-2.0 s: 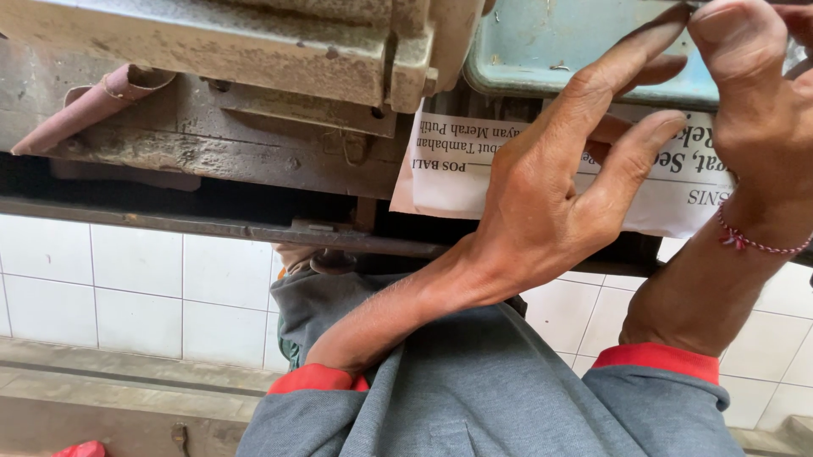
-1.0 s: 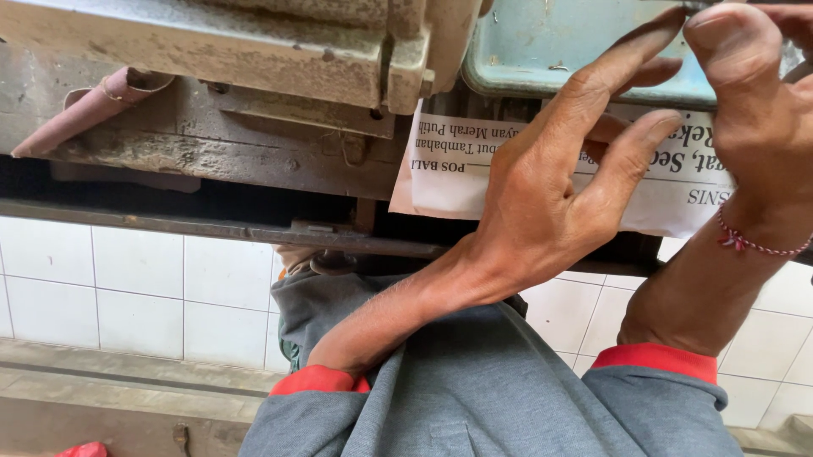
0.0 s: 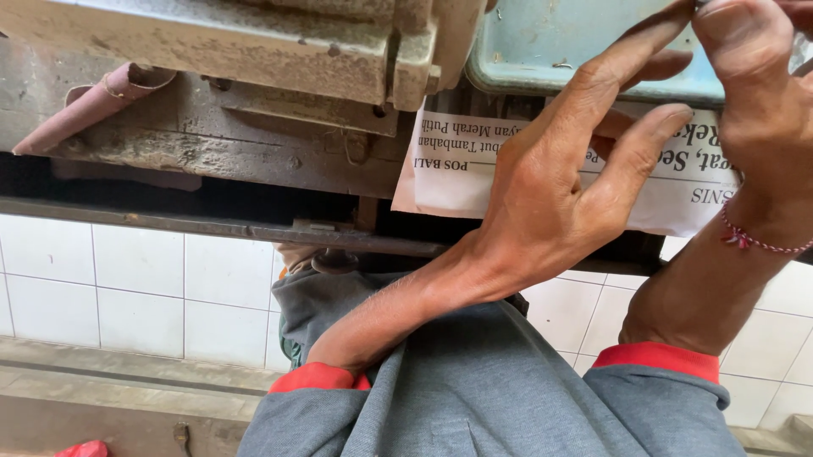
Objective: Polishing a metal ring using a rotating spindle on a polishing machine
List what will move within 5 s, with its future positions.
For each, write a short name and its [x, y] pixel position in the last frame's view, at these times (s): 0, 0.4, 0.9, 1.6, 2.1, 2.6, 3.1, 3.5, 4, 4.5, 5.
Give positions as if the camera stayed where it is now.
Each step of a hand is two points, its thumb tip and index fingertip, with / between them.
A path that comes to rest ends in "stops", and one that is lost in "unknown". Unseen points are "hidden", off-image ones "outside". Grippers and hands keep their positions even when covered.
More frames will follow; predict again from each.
silver metal ring: [701, 3] [702, 1] [702, 4] [714, 0] outside [802, 96] [774, 94] [785, 95] [796, 94] [764, 77] [761, 66]
left hand: [678, 121]/[675, 25] [680, 123]/[678, 24] [680, 120]/[678, 20] [692, 121]/[691, 23] [707, 125]/[720, 40] [734, 121]/[778, 74] [737, 127]/[763, 54] [732, 124]/[756, 53] [736, 119]/[755, 52] [718, 100]/[747, 43] [712, 93]/[742, 53]

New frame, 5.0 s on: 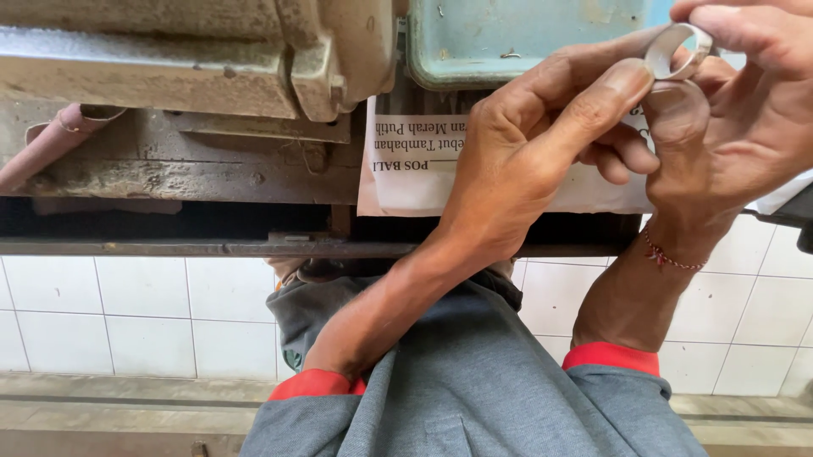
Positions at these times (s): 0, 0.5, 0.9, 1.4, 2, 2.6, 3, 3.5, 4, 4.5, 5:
silver metal ring: [678, 52] outside outside outside outside outside outside outside stops
left hand: [631, 83]/[660, 41] [625, 82]/[658, 59] [601, 80]/[633, 56] [600, 78]/[631, 51] [611, 94]/outside [602, 104]/outside [601, 103]/outside [605, 109]/outside [612, 113]/outside [618, 40]/outside [624, 28]/outside
right hand: [671, 69]/[712, 25] [749, 17]/outside outside outside outside outside outside outside outside outside outside

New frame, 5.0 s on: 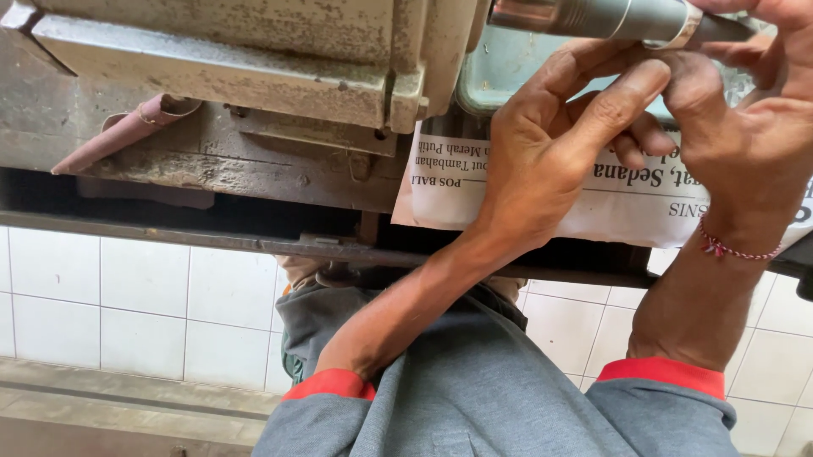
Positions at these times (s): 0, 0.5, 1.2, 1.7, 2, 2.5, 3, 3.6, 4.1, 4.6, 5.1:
right hand: [691, 49]/[723, 10] [696, 47]/[738, 3] [696, 38]/[719, 4] [677, 39]/[712, 7] [681, 41]/[722, 9] [675, 44]/[723, 10] [676, 46]/[723, 11] [681, 45]/[732, 9] [682, 46]/[728, 8] stops

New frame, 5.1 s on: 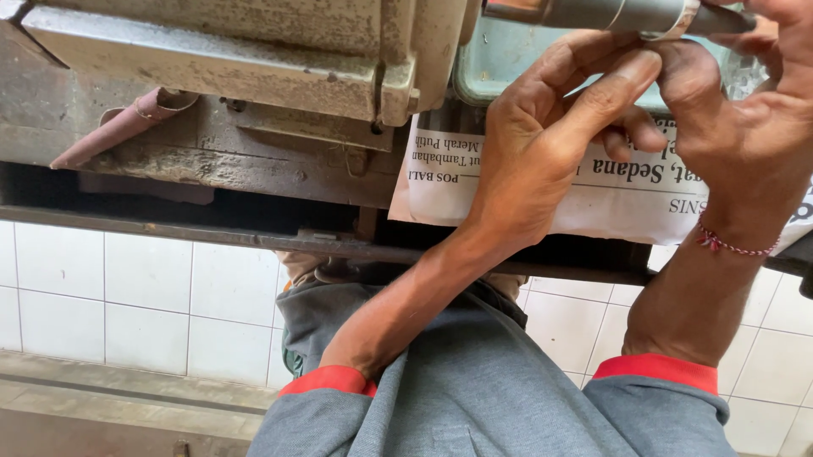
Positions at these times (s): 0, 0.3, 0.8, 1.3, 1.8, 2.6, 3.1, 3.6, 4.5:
right hand: [683, 38]/outside [681, 40]/outside [677, 38]/outside [676, 36]/[721, 1] [681, 37]/[735, 0] [681, 41]/[734, 6] [680, 37]/[736, 3] [688, 37]/[737, 16] [692, 40]/[715, 37]

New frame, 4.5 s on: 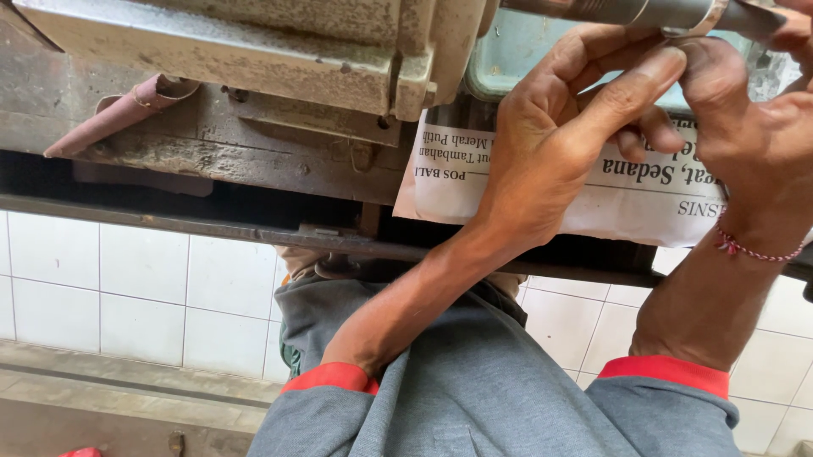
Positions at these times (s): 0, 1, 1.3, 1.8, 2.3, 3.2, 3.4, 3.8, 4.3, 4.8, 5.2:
right hand: [713, 36]/[737, 33] [708, 42]/[740, 25] [712, 41]/[746, 25] [697, 33]/outside [700, 32]/outside [703, 28]/outside [702, 30]/outside [704, 32]/outside [706, 32]/[742, 8] [707, 28]/[709, 36] [706, 34]/[719, 46]

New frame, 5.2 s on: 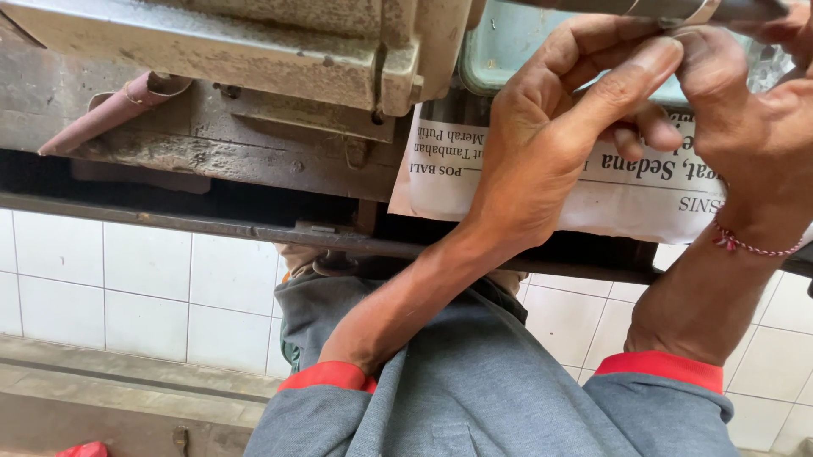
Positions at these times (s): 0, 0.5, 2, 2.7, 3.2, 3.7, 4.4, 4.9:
silver metal ring: [701, 11] outside [739, 85] [730, 78] [718, 83] [705, 83] [795, 21] [746, 9]
left hand: [659, 60]/[660, 34] [698, 106]/[723, 61] [693, 104]/[709, 20] [694, 117]/[716, 37] [689, 121]/[704, 46] [675, 111]/[697, 72] [686, 97]/[715, 79] [663, 75]/[687, 38]
right hand: [707, 26]/[722, 38] [787, 47]/outside [739, 81]/[779, 69] [718, 87]/[771, 61] [726, 107]/[768, 57] [697, 108]/[748, 57] [777, 39]/outside [725, 28]/outside

